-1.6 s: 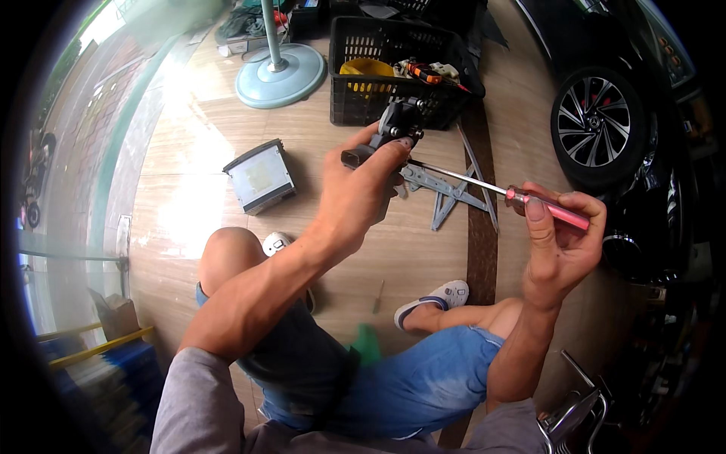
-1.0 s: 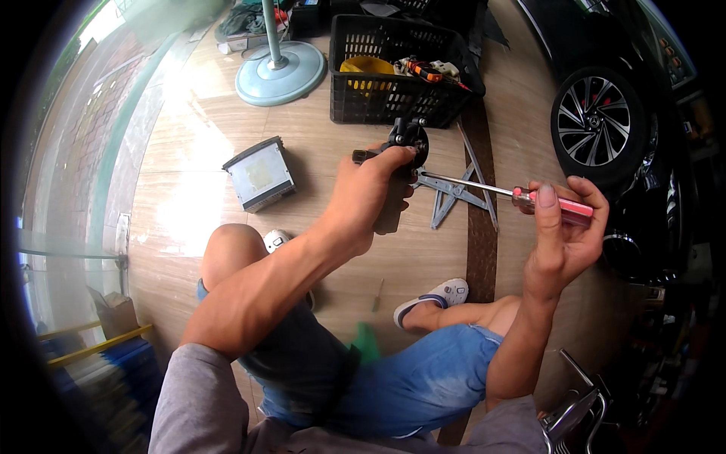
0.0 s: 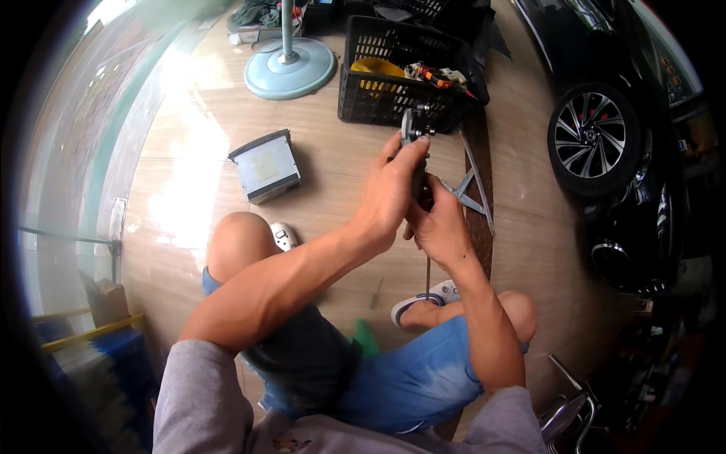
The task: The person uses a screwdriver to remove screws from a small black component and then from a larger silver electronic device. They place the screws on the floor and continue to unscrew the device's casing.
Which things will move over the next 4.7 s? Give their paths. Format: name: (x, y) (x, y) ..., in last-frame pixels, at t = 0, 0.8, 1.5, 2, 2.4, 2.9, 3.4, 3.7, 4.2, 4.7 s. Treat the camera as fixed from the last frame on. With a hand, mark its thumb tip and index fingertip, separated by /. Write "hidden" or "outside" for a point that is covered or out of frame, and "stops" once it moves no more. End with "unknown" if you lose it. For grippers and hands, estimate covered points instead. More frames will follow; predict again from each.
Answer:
red-handled screwdriver: (428, 263) (399, 303) hidden hidden hidden hidden hidden hidden hidden hidden
small black window motor: (417, 159) (390, 251) (390, 213) stops
silver car stereo unit: (265, 166) (265, 166) (265, 166) (268, 167) (276, 173) (322, 211) (329, 212) stops
left hand: (418, 138)/(424, 151) (408, 324)/(411, 304) (405, 257)/(403, 234) (368, 162)/(354, 110) (354, 150)/(344, 112) (401, 194)/(400, 173) (355, 122)/(342, 108) (300, 136)/(290, 123) (206, 175)/(213, 170) (284, 210)/(273, 204)
right hand: (395, 189)/(406, 188) (382, 263)/(390, 271) (360, 205)/(369, 195) (258, 152)/(263, 136) (271, 156)/(277, 149) (329, 188)/(328, 177) (463, 144)/(467, 133) (555, 145)/(559, 136) (429, 246)/(430, 231) (361, 252)/(373, 224)

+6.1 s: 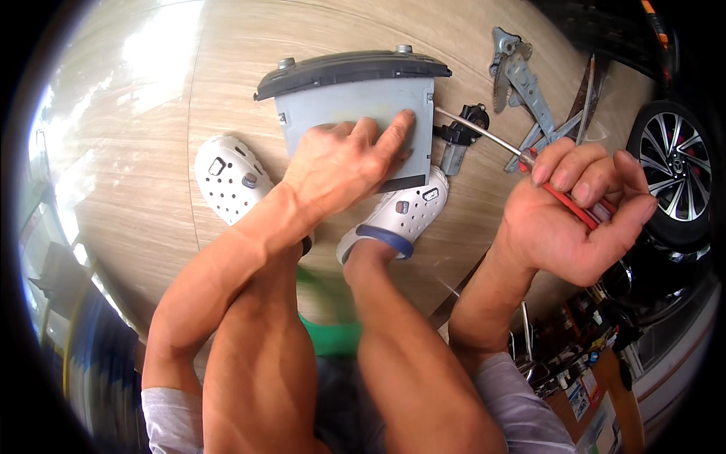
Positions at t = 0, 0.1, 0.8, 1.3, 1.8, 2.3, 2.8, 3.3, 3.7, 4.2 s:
red-handled screwdriver: (526, 158) (522, 153) (506, 139) (502, 138) (494, 149) (470, 119) (480, 141) (481, 156) (485, 139) (499, 140)
left hand: (397, 152)/(408, 111) (404, 155)/(420, 113) (414, 154)/(435, 112) (414, 155)/(433, 113) (413, 154)/(431, 114) (400, 155)/(425, 119) (408, 154)/(424, 121) (404, 154)/(415, 120) (405, 151)/(416, 120) (414, 148)/(422, 124)
right hand: (653, 226)/(625, 151) (649, 229)/(616, 157) (629, 210)/(581, 149) (627, 198)/(570, 161) (608, 228)/(566, 150) (591, 160)/(532, 176) (589, 162)/(523, 153) (516, 157)/(509, 118) (522, 127)/(531, 94) (528, 132)/(564, 83)

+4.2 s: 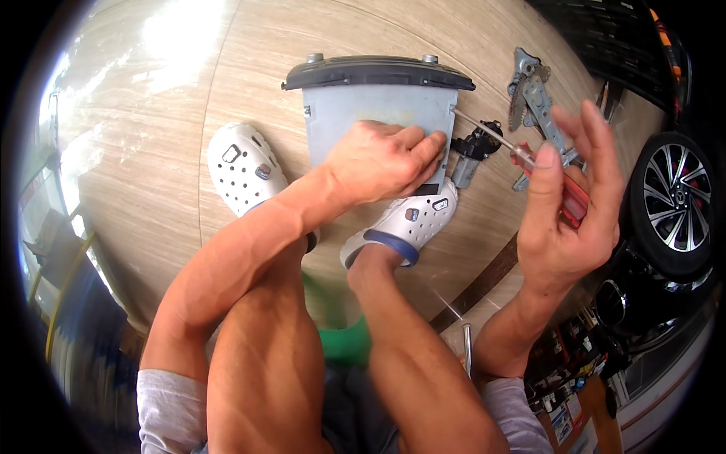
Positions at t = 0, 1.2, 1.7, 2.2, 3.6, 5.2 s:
red-handled screwdriver: (518, 153) (517, 151) (508, 157) (507, 152) (519, 167) (512, 173)
silver car stereo unit: (379, 118) (377, 112) (377, 112) (377, 112) (380, 132) (380, 134)
left hand: (430, 155)/(441, 132) (462, 153)/(485, 129) (464, 139)/(471, 127) (459, 142)/(479, 120) (389, 89)/(433, 69) (403, 87)/(441, 73)
right hand: (546, 148)/(584, 105) (489, 138)/(515, 119) (476, 143)/(498, 129) (485, 144)/(513, 118) (474, 132)/(497, 104) (465, 125)/(475, 113)

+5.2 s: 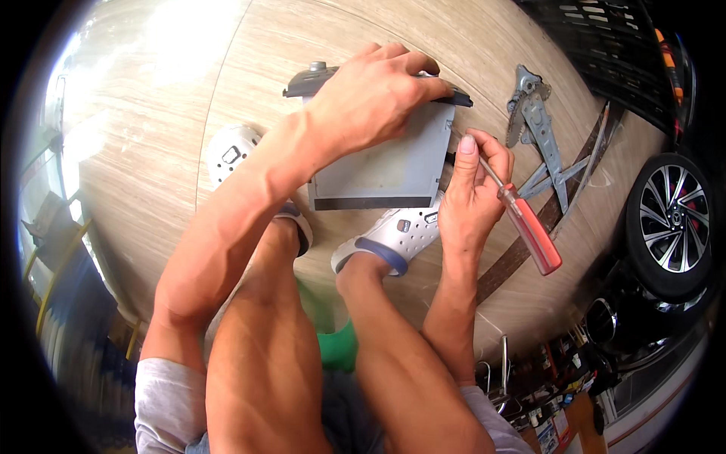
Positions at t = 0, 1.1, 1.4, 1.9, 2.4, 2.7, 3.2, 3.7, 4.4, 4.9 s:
red-handled screwdriver: (506, 192) (527, 187) (560, 218) (424, 176) (388, 168) (394, 169) (390, 160) (374, 157) (341, 169) (335, 168)
silver car stereo unit: (379, 145) (379, 147) (376, 149) (382, 125) stops
left hand: (405, 101)/(443, 89) (450, 129)/(455, 116) (456, 122)/(460, 111) (276, 108)/(290, 109) (296, 143)/(315, 137) (290, 145)/(309, 145) (283, 125)/(300, 114) (278, 164)/(288, 129) (344, 200)/(358, 164) (323, 208)/(322, 175)
right hand: (463, 142)/(474, 130) (478, 146)/(487, 135) (511, 156)/(522, 149) (360, 144)/(367, 129) (327, 136)/(335, 122) (333, 136)/(339, 123) (331, 134)/(337, 120) (326, 132)/(327, 116) (321, 151)/(311, 125) (316, 138)/(318, 125)

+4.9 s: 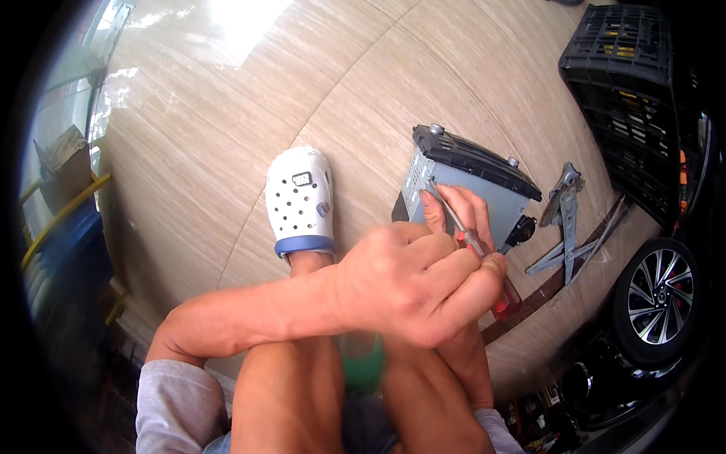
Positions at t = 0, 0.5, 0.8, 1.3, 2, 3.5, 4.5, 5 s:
left hand: (467, 269)/(489, 251) (485, 295)/(503, 259) (475, 270)/(480, 259) (478, 307)/(533, 261) (473, 295)/(505, 266) (487, 289)/(503, 265) (471, 299)/(493, 267) (467, 300)/(489, 266)
right hand: (438, 200)/(443, 190) (470, 231)/(479, 185) (438, 200)/(441, 188) (486, 249)/(499, 201) (447, 209)/(452, 188) (437, 215)/(453, 184) (440, 237)/(451, 193) (442, 223)/(454, 186)

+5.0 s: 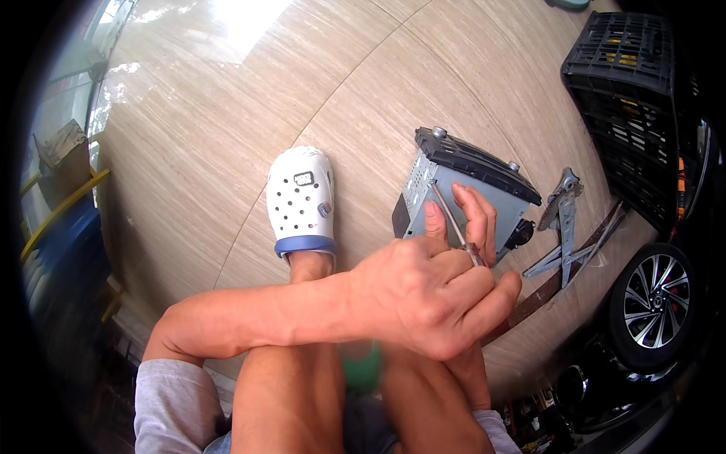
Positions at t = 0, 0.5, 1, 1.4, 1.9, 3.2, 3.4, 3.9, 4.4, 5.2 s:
red-handled screwdriver: (471, 250) (471, 249) (467, 251) (479, 253) (469, 254) (495, 248) (492, 251) (493, 252) (479, 252) (560, 257)
left hand: (473, 304)/(496, 271) (478, 299)/(499, 270) (472, 312)/(497, 268) (474, 298)/(494, 267) (417, 202)/(411, 190) (424, 195)/(427, 182) (423, 192)/(426, 180) (424, 193)/(424, 180) (422, 191)/(413, 179) (449, 223)/(438, 208)
right hand: (450, 227)/(462, 190) (454, 236)/(454, 194) (455, 248)/(448, 204) (457, 237)/(450, 199) (442, 206)/(450, 191) (451, 208)/(455, 193) (451, 209)/(453, 193) (452, 209)/(456, 193) (441, 212)/(443, 194) (525, 231)/(526, 216)

